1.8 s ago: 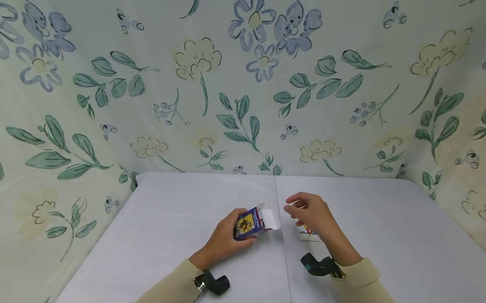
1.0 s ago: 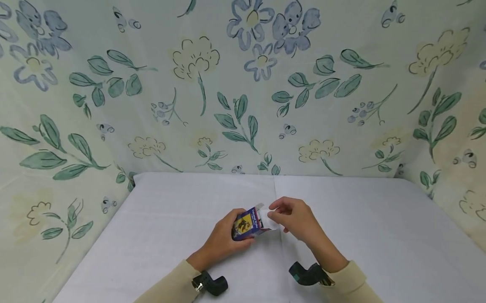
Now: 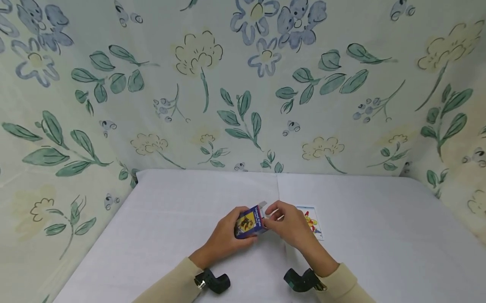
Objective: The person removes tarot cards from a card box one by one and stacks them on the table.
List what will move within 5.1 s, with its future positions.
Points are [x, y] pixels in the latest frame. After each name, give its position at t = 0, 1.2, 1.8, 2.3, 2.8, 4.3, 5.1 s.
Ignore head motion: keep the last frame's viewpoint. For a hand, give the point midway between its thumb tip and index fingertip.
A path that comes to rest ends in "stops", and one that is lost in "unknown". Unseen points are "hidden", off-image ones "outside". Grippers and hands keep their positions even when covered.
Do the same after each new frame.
tarot card with white horse and black flag: hidden [265, 211] [268, 214] [270, 214] [273, 213] [289, 207] [305, 207]
right hand: [268, 218] [271, 217] [275, 214] [279, 211] [286, 207] [309, 197] [320, 189]

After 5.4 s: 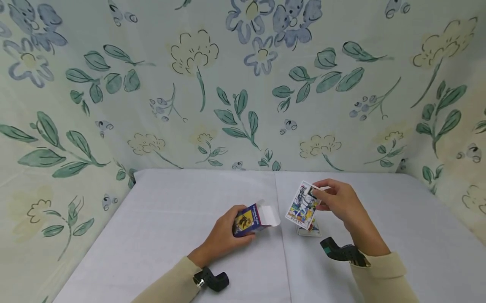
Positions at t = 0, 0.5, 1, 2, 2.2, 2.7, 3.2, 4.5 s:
tarot card with white horse and black flag: [304, 205] [307, 201] [310, 208] [309, 214] [307, 215] stops
right hand: [318, 188] [324, 192] [324, 195] [320, 203] [319, 204] [318, 207] [318, 208] [320, 214]

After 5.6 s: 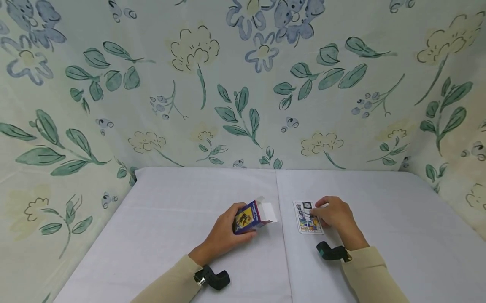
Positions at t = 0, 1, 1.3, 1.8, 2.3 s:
purple tarot card box: [248, 217] [246, 206] stops
left hand: [257, 221] [249, 209] [247, 205] stops
right hand: [321, 211] [326, 203] [327, 200] [324, 198] [326, 195]

